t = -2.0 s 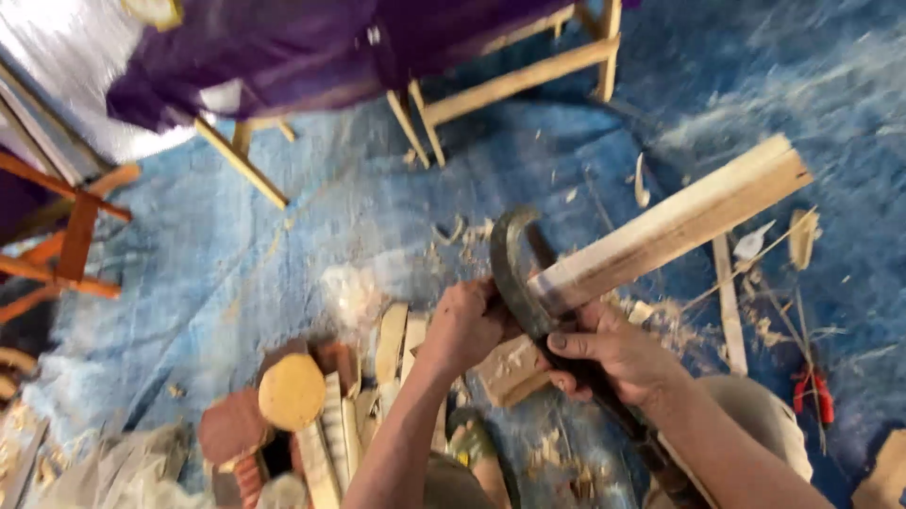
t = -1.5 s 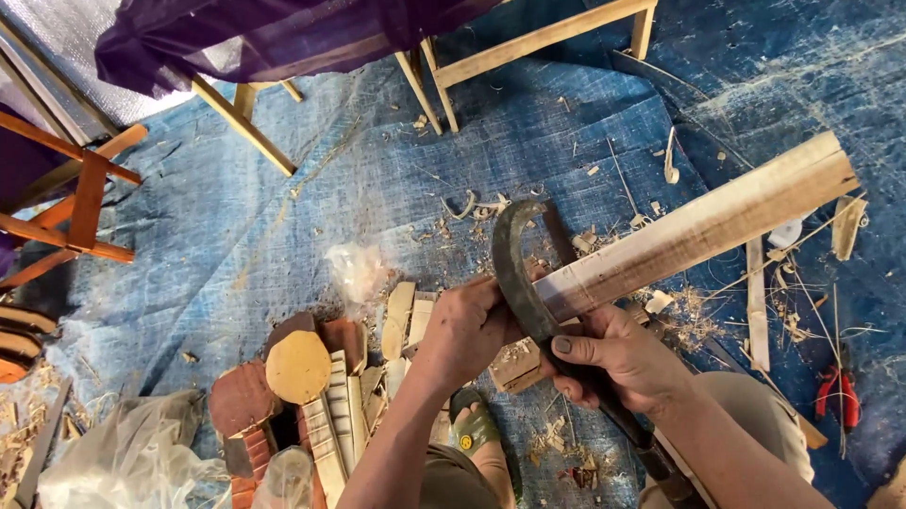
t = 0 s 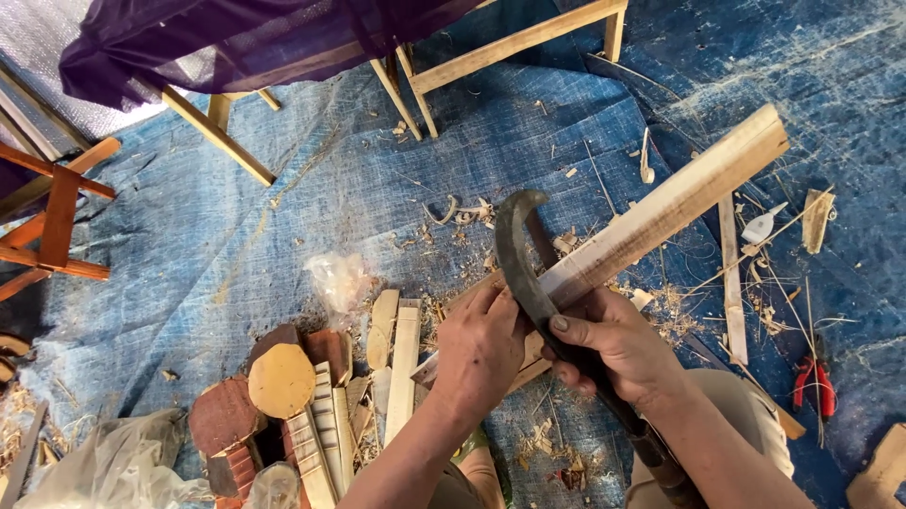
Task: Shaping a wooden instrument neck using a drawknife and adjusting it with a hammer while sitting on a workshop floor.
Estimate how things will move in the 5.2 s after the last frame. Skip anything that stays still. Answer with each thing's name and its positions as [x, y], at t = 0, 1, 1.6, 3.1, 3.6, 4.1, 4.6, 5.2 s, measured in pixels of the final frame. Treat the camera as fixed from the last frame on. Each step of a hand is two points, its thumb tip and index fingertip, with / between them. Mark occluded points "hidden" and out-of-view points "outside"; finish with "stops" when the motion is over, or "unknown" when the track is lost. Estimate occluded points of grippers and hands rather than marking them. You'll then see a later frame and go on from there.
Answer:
long wooden instrument neck blank: [626, 240] [649, 247] [650, 251] [651, 249] [649, 259] [650, 258] [651, 255] [662, 256]
hooked knife with dark handle: [559, 332] [563, 356] [564, 355] [601, 350] stops
left hand: [526, 301]/[521, 293] [517, 319]/[525, 300] [517, 316]/[526, 301] [539, 312]/[527, 300] [540, 313]/[536, 287] [538, 314]/[535, 289] [534, 312]/[535, 283] [543, 318]/[541, 291]
right hand: [556, 320]/[543, 317] [563, 357]/[547, 325] [564, 359]/[544, 318] [617, 326]/[566, 313] [613, 328]/[567, 302] [613, 330]/[568, 304] [612, 326]/[568, 303] [615, 326]/[576, 314]

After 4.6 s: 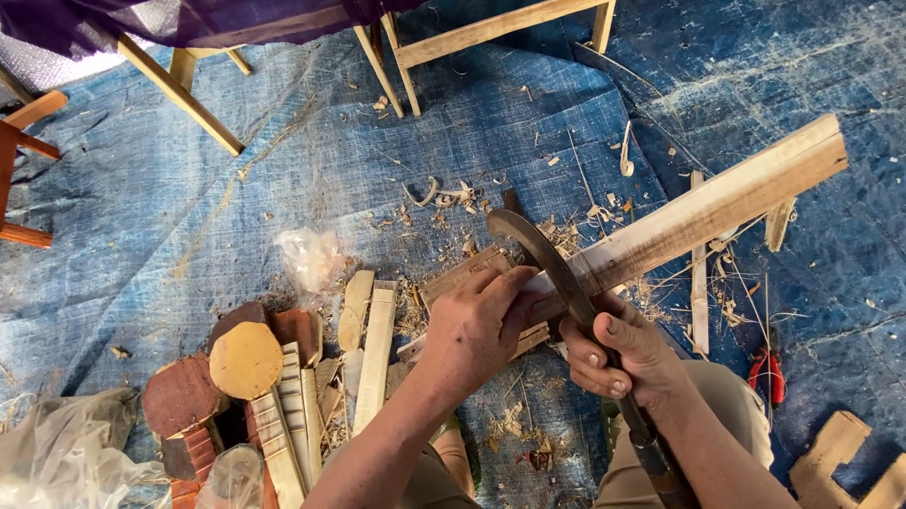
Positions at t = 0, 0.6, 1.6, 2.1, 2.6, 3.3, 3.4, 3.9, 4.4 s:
long wooden instrument neck blank: [651, 240] [663, 241] [673, 251] [647, 243] [647, 241] [649, 236] [655, 230] [655, 242] [648, 234]
hooked knife with dark handle: [595, 332] [598, 336] [596, 336] [563, 348] [562, 346] [563, 336] [561, 335] [603, 342] [599, 335]
left hand: [530, 293]/[533, 265] [540, 299]/[539, 272] [546, 296]/[546, 275] [528, 304]/[528, 284] [521, 305]/[524, 292] [533, 310]/[530, 311] [530, 304]/[533, 304] [547, 314]/[550, 283] [521, 305]/[529, 278]
right hand: [605, 311]/[563, 286] [609, 311]/[572, 297] [613, 312]/[563, 285] [571, 359]/[545, 302] [566, 358]/[553, 310] [557, 339]/[546, 312] [552, 332]/[559, 308] [595, 319]/[584, 320] [598, 348]/[563, 302]

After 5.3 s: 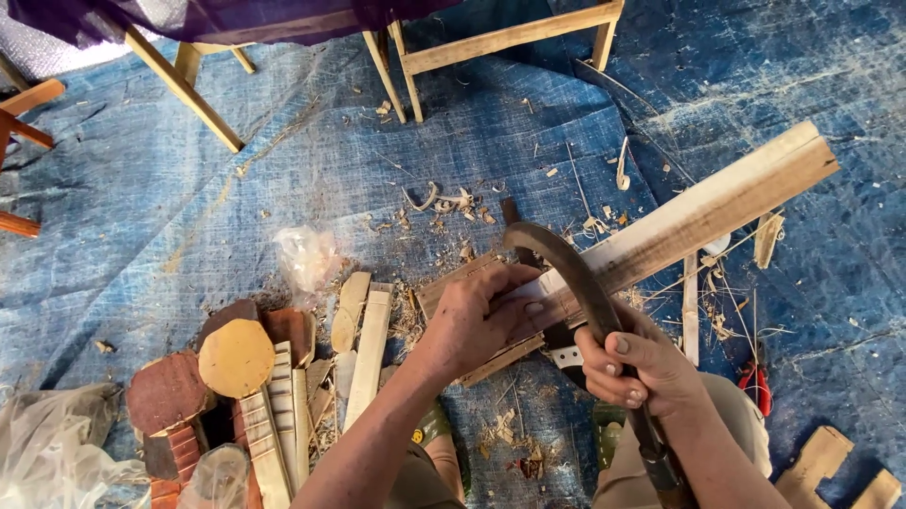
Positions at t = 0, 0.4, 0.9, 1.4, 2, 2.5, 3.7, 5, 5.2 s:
long wooden instrument neck blank: [648, 246] [648, 245] [643, 241] [640, 240] [643, 256] [640, 253] [665, 271] [674, 274] [679, 275]
hooked knife with dark handle: [607, 332] [600, 337] [600, 334] [600, 338] [594, 342] [590, 335] [576, 364] [587, 362] [583, 361]
left hand: [528, 308]/[537, 275] [531, 303]/[537, 272] [533, 303]/[538, 269] [535, 305]/[535, 278] [539, 324]/[536, 297] [531, 321]/[526, 289] [539, 327]/[541, 301] [555, 358]/[572, 329] [556, 348]/[567, 334]
right hand: [610, 329]/[579, 311] [600, 335]/[561, 306] [602, 334]/[566, 308] [595, 346]/[565, 312] [583, 354]/[566, 334] [588, 333]/[587, 345] [582, 373]/[562, 329] [590, 359]/[580, 357] [584, 356]/[576, 353]

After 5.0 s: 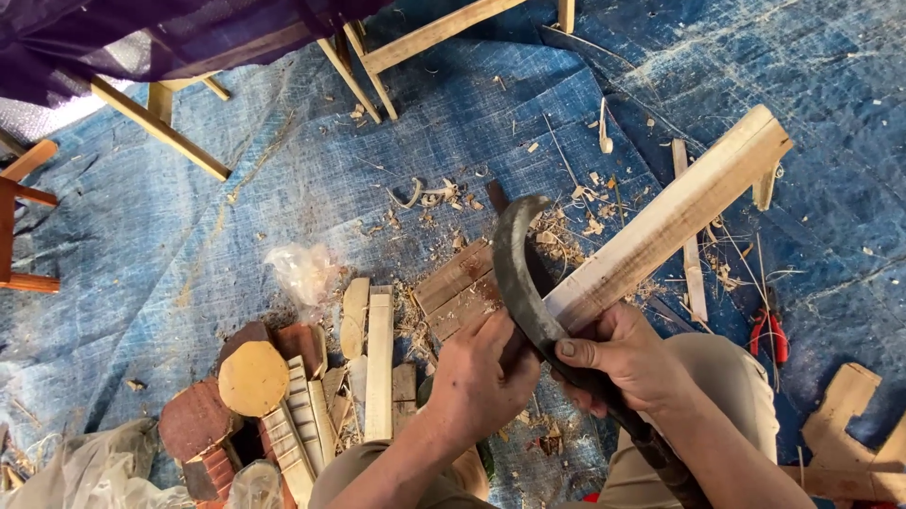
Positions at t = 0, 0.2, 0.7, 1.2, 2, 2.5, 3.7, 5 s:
long wooden instrument neck blank: [630, 254] [638, 254] [652, 265] [593, 237] [421, 241] [456, 239] [493, 231] [480, 273]
hooked knife with dark handle: [561, 353] [558, 353] [564, 359] [571, 340] [502, 280] [561, 264] [513, 294] [530, 276]
left hand: [522, 357]/[535, 325] [525, 346]/[534, 330] [528, 346]/[524, 334] [532, 320]/[528, 298] [461, 216]/[471, 263] [413, 240]/[461, 245] [460, 259]/[493, 264] [503, 276]/[525, 277]
right hand: [562, 351]/[555, 348] [556, 349]/[551, 345] [571, 358]/[564, 358] [569, 326]/[553, 294] [498, 258]/[493, 257] [559, 229]/[548, 245] [508, 297]/[491, 249] [523, 274]/[521, 264]

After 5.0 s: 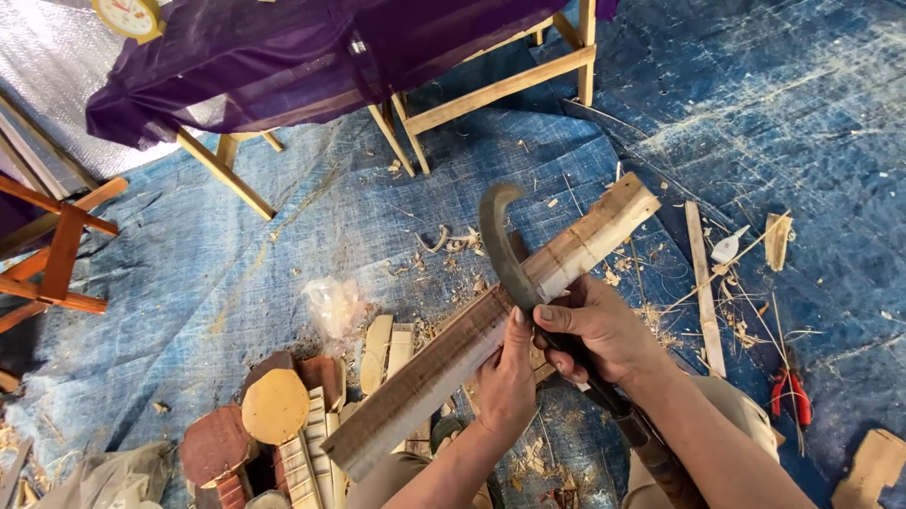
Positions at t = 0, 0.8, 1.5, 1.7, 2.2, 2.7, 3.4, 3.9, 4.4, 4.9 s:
long wooden instrument neck blank: [498, 314] [490, 296] [499, 295] [509, 295] [491, 320] [504, 301] [463, 300] [470, 298] [470, 293] [454, 315]
hooked knife with dark handle: [545, 317] [540, 343] [543, 340] [547, 336] [539, 331] [579, 334] [579, 331] [576, 329] [594, 318] [583, 337]
left hand: [520, 317]/[539, 321] [500, 304]/[521, 330] [511, 310]/[516, 298] [513, 314]/[523, 303] [509, 331]/[517, 313] [498, 319]/[520, 319] [491, 299]/[500, 333] [479, 301]/[499, 327] [550, 355]/[546, 352] [474, 299]/[506, 300]
right hand: [539, 313]/[536, 306] [537, 347]/[529, 282] [547, 344]/[532, 287] [551, 338]/[536, 291] [533, 327]/[534, 313] [566, 300]/[569, 341] [590, 264]/[540, 316] [585, 265]/[537, 313] [606, 253]/[565, 315] [584, 303]/[565, 312]

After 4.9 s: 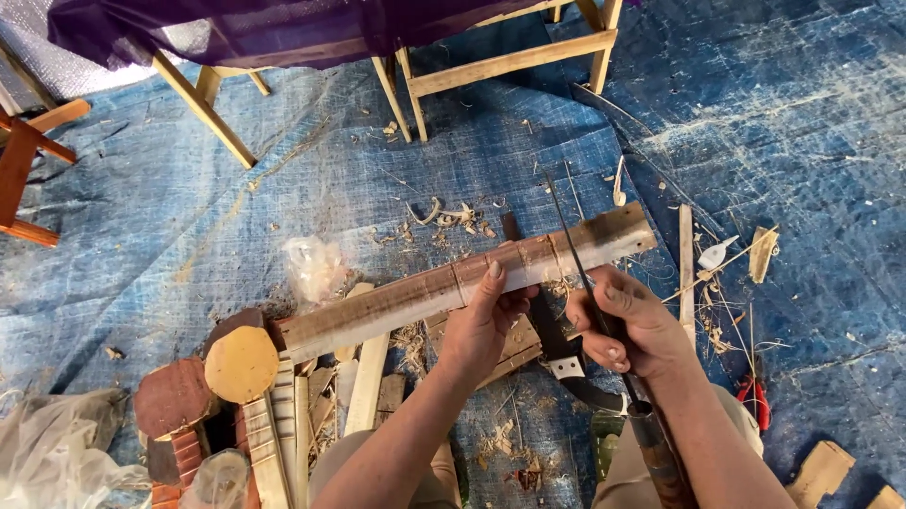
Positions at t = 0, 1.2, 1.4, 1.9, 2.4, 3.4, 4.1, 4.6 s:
long wooden instrument neck blank: [470, 283] [489, 288] [489, 289] [487, 293] [487, 297] [488, 300] [496, 294] [497, 292]
hooked knife with dark handle: [599, 318] [551, 336] [551, 336] [551, 335] [550, 334] [550, 323] [554, 337] [553, 338]
left hand: [493, 268]/[524, 273] [510, 289]/[517, 265] [510, 288]/[520, 266] [508, 290]/[518, 269] [508, 300]/[523, 280] [510, 291]/[536, 292] stops
right hand: [605, 284]/[583, 292] [549, 340]/[542, 280] [550, 340]/[543, 280] [550, 337]/[540, 284] [548, 337]/[539, 298] [551, 320]/[550, 340] [554, 339]/[536, 297] [556, 339]/[546, 320]

